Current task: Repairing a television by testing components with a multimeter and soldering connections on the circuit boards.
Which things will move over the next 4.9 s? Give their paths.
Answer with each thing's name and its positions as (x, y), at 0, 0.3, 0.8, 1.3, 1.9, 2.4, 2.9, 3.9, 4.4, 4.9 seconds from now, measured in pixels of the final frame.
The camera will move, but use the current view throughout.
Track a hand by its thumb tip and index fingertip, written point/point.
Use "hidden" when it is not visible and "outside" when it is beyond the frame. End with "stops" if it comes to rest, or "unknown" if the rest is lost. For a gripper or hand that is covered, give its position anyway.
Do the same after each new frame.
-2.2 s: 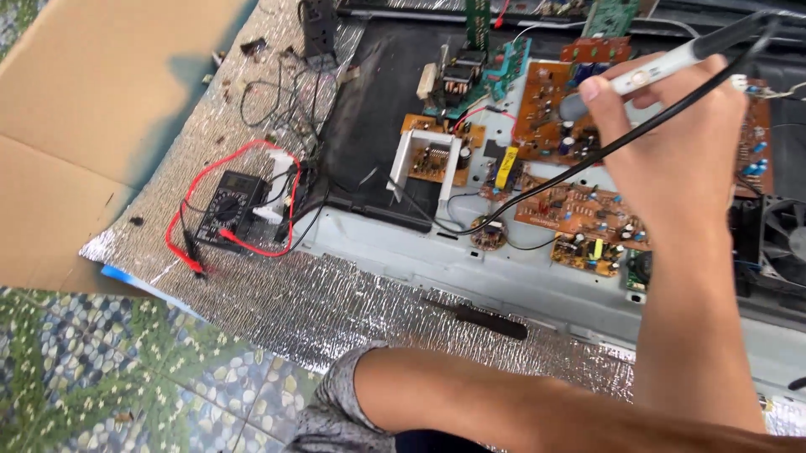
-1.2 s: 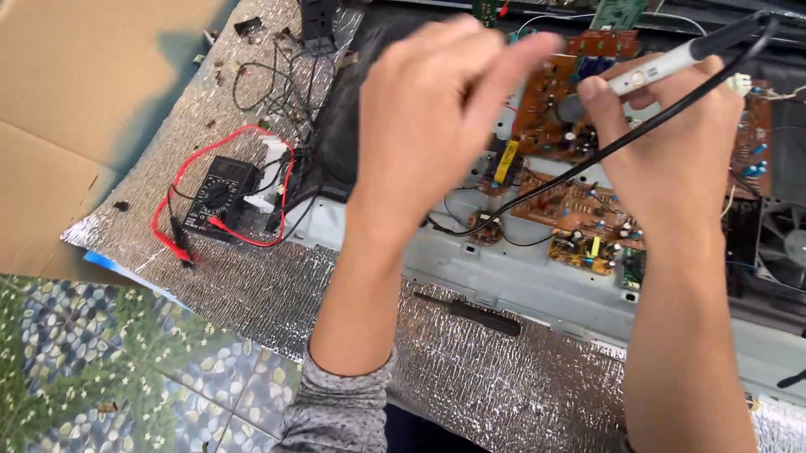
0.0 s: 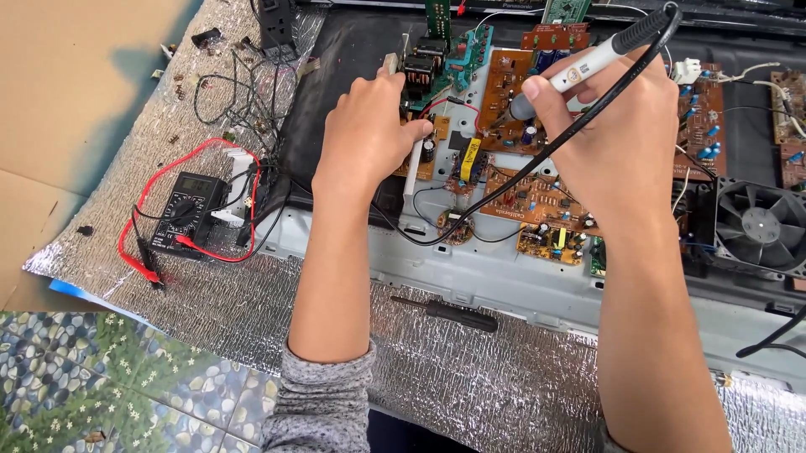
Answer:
white and grey soldering iron: (582, 70) (581, 71) (583, 69) (573, 74) (579, 72) (571, 77) (579, 76) (574, 89) (506, 125) (485, 149)
right hand: (539, 81)/(545, 87) (540, 83)/(545, 86) (536, 82)/(545, 86) (532, 86)/(565, 118) (538, 91)/(541, 91) (531, 96)/(541, 101) (537, 91)/(543, 99) (526, 112)/(539, 132) (475, 142)/(483, 157) (473, 180)/(483, 191)

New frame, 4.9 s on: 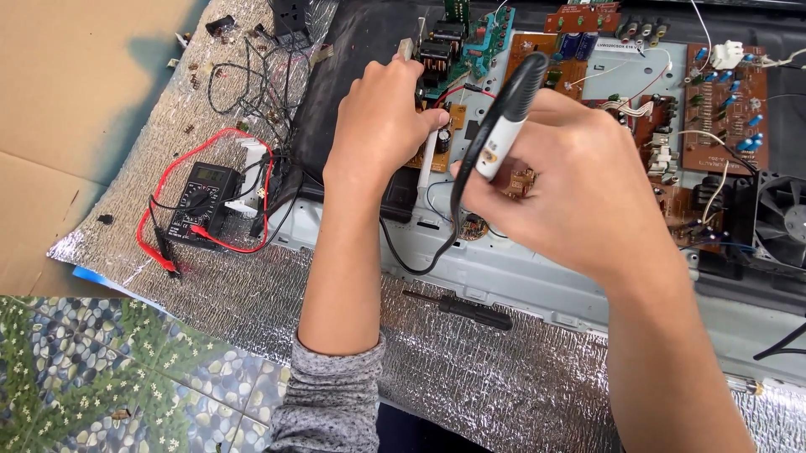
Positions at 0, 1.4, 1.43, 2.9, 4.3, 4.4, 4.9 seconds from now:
white and grey soldering iron: (500, 141) (524, 128) (524, 128) (653, 93) (637, 92) (642, 90) (647, 89)
left hand: (444, 117)/(412, 100) (446, 116)/(418, 88) (445, 116)/(418, 87) (442, 119)/(416, 71) (446, 117)/(420, 70) (444, 118)/(419, 71) (443, 118)/(419, 78)
right hand: (487, 174)/(498, 186) (494, 157)/(526, 175) (494, 156)/(527, 175) (611, 132)/(679, 163) (598, 131)/(672, 158) (596, 133)/(682, 158) (607, 131)/(671, 155)

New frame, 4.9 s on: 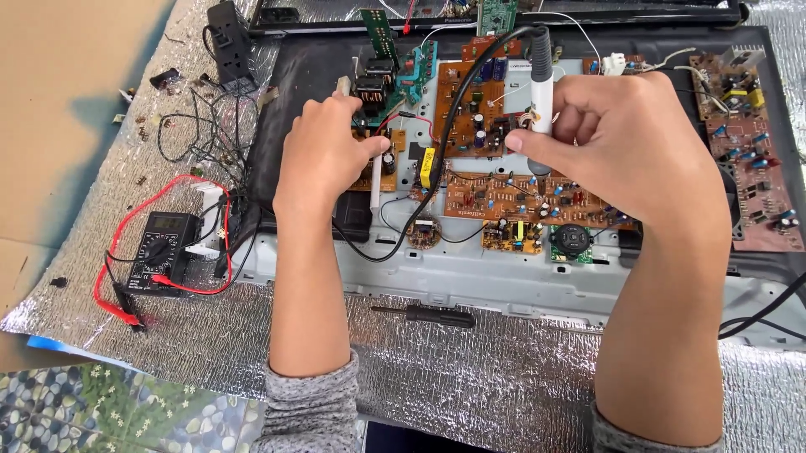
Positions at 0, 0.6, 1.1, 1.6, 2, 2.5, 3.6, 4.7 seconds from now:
white and grey soldering iron: (542, 103) (541, 102) (549, 101) (540, 102) (535, 105) (547, 99) (558, 101) (496, 127)
right hand: (518, 141)/(570, 155) (515, 141)/(572, 153) (519, 136)/(571, 156) (511, 138)/(567, 149) (506, 139)/(564, 150) (518, 134)/(573, 147) (521, 137)/(585, 153) (465, 163)/(503, 170)

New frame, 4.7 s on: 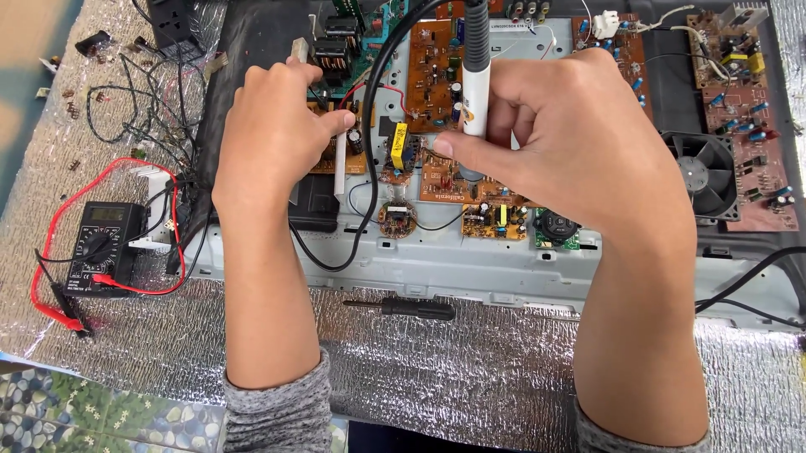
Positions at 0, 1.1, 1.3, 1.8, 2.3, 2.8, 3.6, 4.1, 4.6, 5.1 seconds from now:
white and grey soldering iron: (475, 98) (547, 30) (542, 32) (544, 32) (561, 34) (561, 36) (532, 48) (512, 53) (507, 56) (501, 53)
right hand: (440, 142)/(484, 151) (504, 54)/(564, 96) (498, 56)/(548, 93) (502, 55)/(552, 96) (524, 57)/(597, 100) (522, 64)/(602, 100) (493, 75)/(556, 104) (470, 83)/(539, 107) (471, 87)/(535, 105) (472, 87)/(529, 102)

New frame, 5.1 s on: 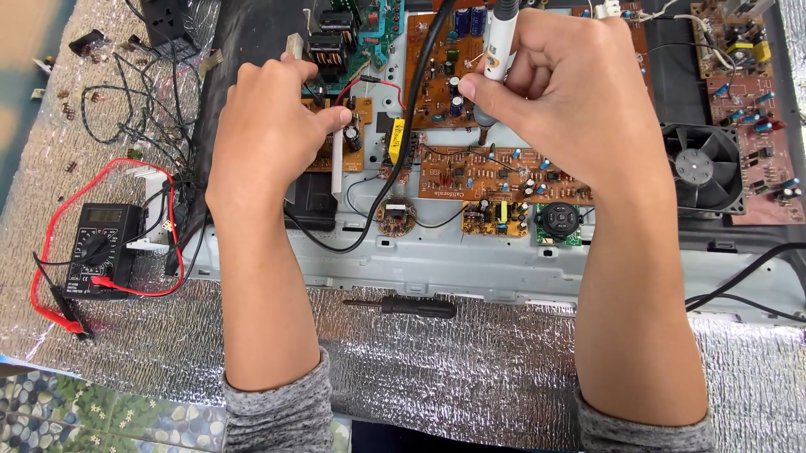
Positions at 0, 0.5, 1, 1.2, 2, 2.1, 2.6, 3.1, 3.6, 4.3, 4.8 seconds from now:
white and grey soldering iron: (499, 47) (498, 48) (517, 36) (510, 39) (510, 44) (511, 43) (508, 47) (499, 48) (486, 53) (519, 42) (501, 48)
right hand: (469, 82)/(527, 97) (467, 79)/(526, 99) (477, 66)/(541, 93) (469, 71)/(539, 94) (474, 76)/(546, 90) (474, 74)/(541, 92) (472, 74)/(538, 96) (465, 80)/(529, 100) (462, 83)/(517, 98) (479, 71)/(549, 98) (466, 80)/(531, 98)

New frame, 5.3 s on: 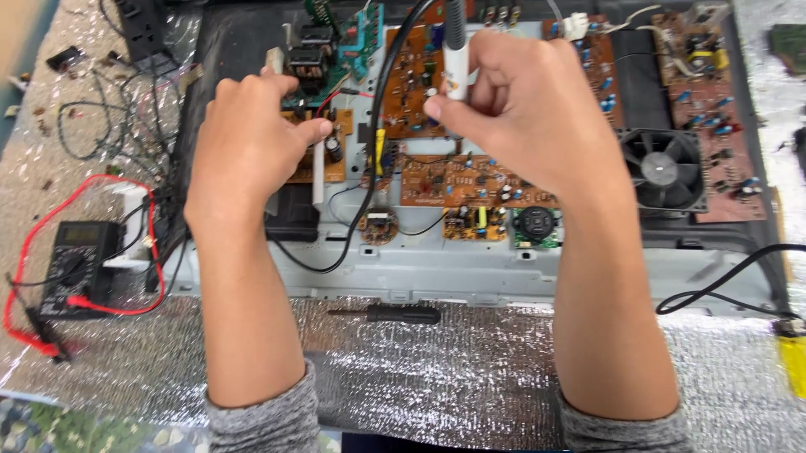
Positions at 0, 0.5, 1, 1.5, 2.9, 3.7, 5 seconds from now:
white and grey soldering iron: (456, 72) (442, 85) (441, 83) (450, 77) (451, 72) (444, 83) (482, 72)
right hand: (432, 101)/(486, 110) (434, 118)/(482, 126) (440, 117)/(452, 107) (443, 115)/(477, 108) (439, 114)/(475, 111) (435, 121)/(468, 115) (453, 105)/(457, 110)

